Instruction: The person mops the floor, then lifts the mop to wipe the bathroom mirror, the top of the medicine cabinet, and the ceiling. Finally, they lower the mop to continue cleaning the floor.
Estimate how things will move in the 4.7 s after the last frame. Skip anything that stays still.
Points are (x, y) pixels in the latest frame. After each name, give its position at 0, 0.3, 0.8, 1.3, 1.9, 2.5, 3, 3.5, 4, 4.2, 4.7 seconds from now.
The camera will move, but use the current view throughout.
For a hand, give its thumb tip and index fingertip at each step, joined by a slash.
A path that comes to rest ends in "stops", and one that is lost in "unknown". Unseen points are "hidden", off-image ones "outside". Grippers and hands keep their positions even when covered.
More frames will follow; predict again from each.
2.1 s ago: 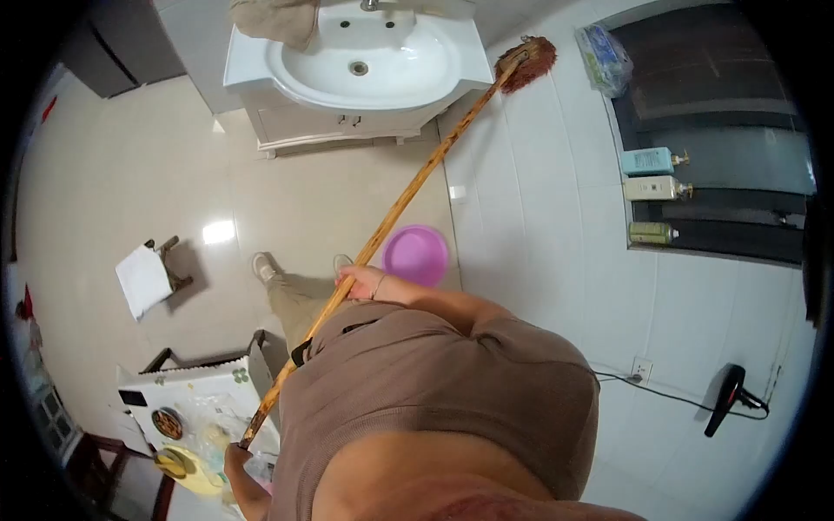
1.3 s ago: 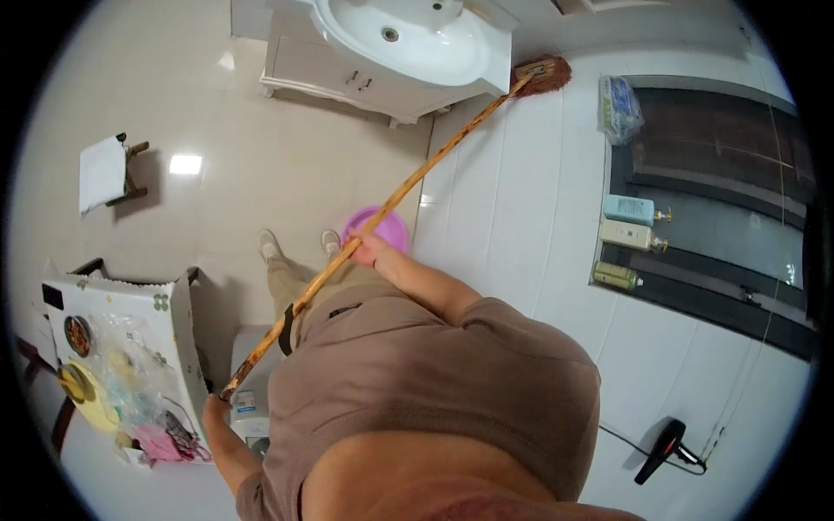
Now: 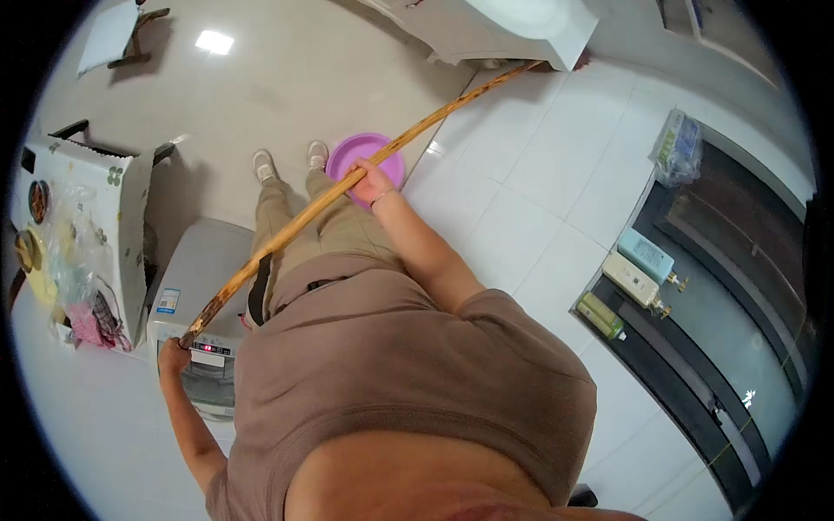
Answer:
wooden-handled mop with reddish-brown head: (378, 158) (367, 168) (316, 175) (273, 202) (283, 171) (266, 184) (252, 177) (248, 192) (273, 169) (297, 162) (354, 163)
left hand: (184, 345)/(180, 346) (142, 366)/(138, 363) (86, 365)/(84, 365) (86, 366)/(85, 365) unknown
right hand: (355, 156)/(357, 160) (320, 178)/(320, 183) (287, 177)/(287, 182) (300, 162)/(300, 166) (239, 185)/(238, 189) (165, 236)/(160, 237) (217, 173)/(215, 177) (299, 140)/(295, 146) (264, 146)/(258, 151) (259, 156)/(254, 159) (280, 147)/(277, 147)

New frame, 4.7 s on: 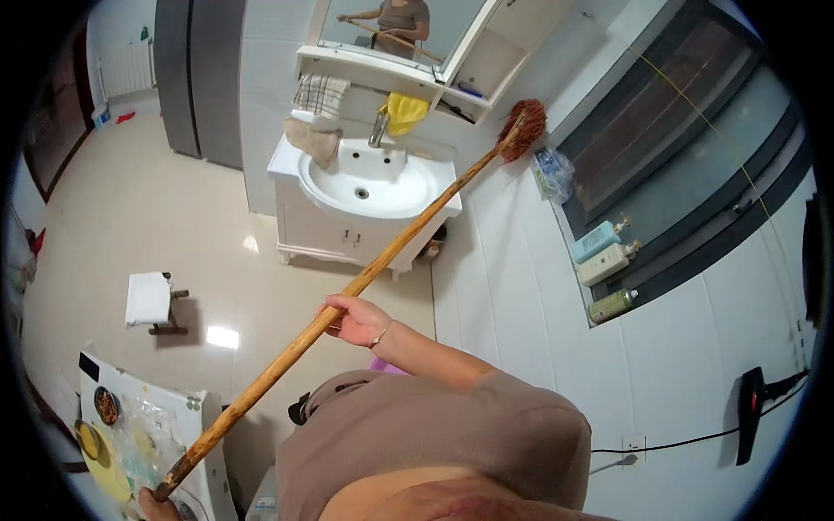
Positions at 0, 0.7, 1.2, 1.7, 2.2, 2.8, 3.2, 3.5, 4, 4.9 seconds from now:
wooden-handled mop with reddish-brown head: (358, 285) (419, 209) (435, 212) (412, 258) (391, 293) (388, 296) (386, 296) (387, 296) (388, 298) (445, 236)
left hand: (159, 500)/(159, 506) (240, 468)/(226, 461) (279, 446)/(273, 454) (256, 495)/(252, 499) (237, 517)/(231, 517) (240, 519)/(235, 520) (239, 508)/(237, 512) (223, 507)/(225, 517) outside (290, 441)/(282, 435)
right hand: (328, 296)/(326, 298) (400, 212)/(407, 225) (435, 210)/(439, 220) (402, 274)/(400, 280) (381, 294)/(379, 302) (376, 299)/(381, 308) (380, 290)/(381, 300) (377, 290)/(380, 300) (370, 313)/(370, 318) (437, 228)/(437, 235)

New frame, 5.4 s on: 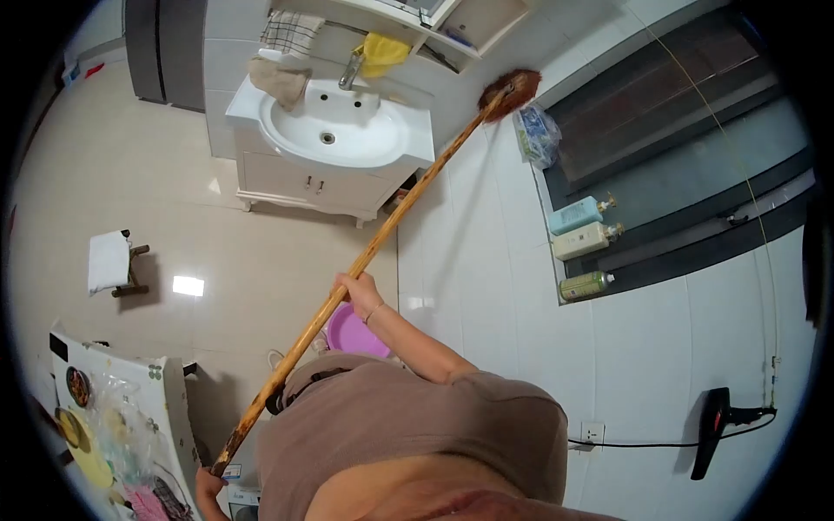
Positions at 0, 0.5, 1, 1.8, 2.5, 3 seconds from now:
wooden-handled mop with reddish-brown head: (362, 260) (392, 205) (397, 225) (437, 175) (477, 125) hidden
left hand: (222, 480)/(212, 474) (213, 427)/(211, 431) (218, 445)/(214, 444) (231, 419)/(226, 416) (256, 363)/(250, 360) unknown
right hand: (337, 277)/(337, 282) (360, 226)/(356, 237) (352, 249)/(356, 263) (358, 252)/(364, 268) (460, 126)/(463, 147) unknown

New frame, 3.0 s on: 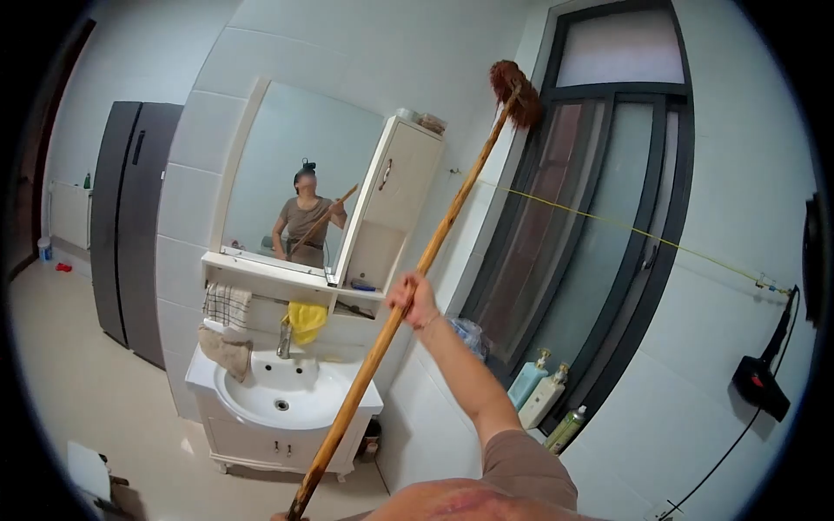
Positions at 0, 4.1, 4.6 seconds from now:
wooden-handled mop with reddish-brown head: hidden (388, 256) (481, 142)

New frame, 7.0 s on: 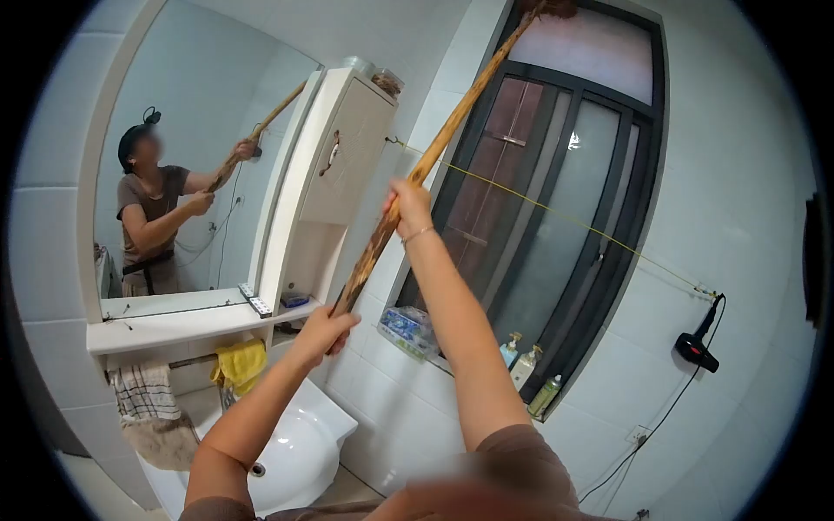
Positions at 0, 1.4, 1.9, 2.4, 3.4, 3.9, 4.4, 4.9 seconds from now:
wooden-handled mop with reddish-brown head: (435, 148) (496, 172) (543, 207) (497, 282) (486, 219) (426, 271) (408, 257) (452, 165)
left hand: (359, 315)/(346, 326) (436, 329)/(424, 332) (451, 363)/(441, 365) (326, 482)/(318, 481) (400, 390)/(388, 396) (303, 492)/(293, 493) (296, 487)/(286, 489) (378, 360)/(367, 368)
right hand: (392, 181)/(393, 185) (458, 204)/(463, 207) (501, 238)/(505, 242) (372, 394)/(378, 395) (436, 265)/(439, 264) (323, 388)/(332, 383) (311, 375)/(318, 371) (408, 207)/(410, 213)

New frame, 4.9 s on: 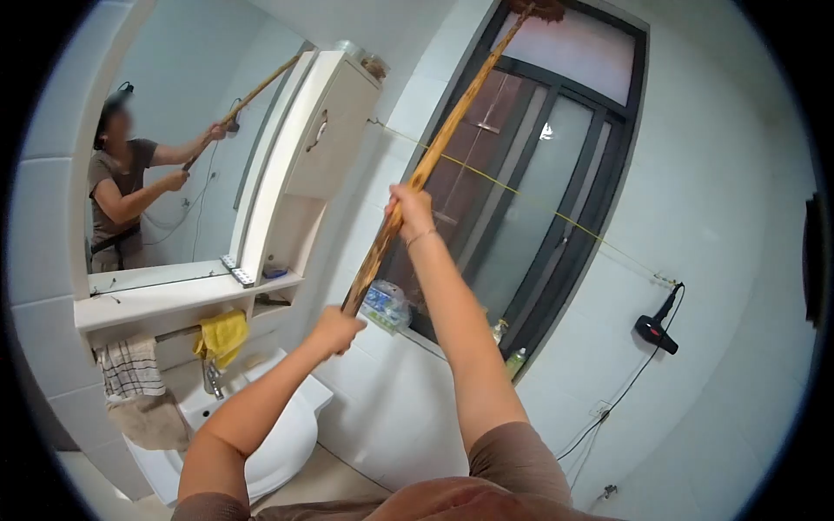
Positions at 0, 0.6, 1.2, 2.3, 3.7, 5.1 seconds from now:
wooden-handled mop with reddish-brown head: (435, 148) (482, 171) (488, 225) (372, 234) (513, 168) (413, 242)
left hand: (362, 322)/(352, 329) (409, 328)/(401, 332) (367, 398)/(361, 400) (283, 466)/(275, 467) (442, 328)/(438, 332) (210, 438)/(210, 437)
right hand: (393, 183)/(394, 189) (446, 197)/(450, 199) (426, 276)/(430, 276) (289, 353)/(297, 351) (474, 211)/(478, 215) (273, 340)/(280, 329)

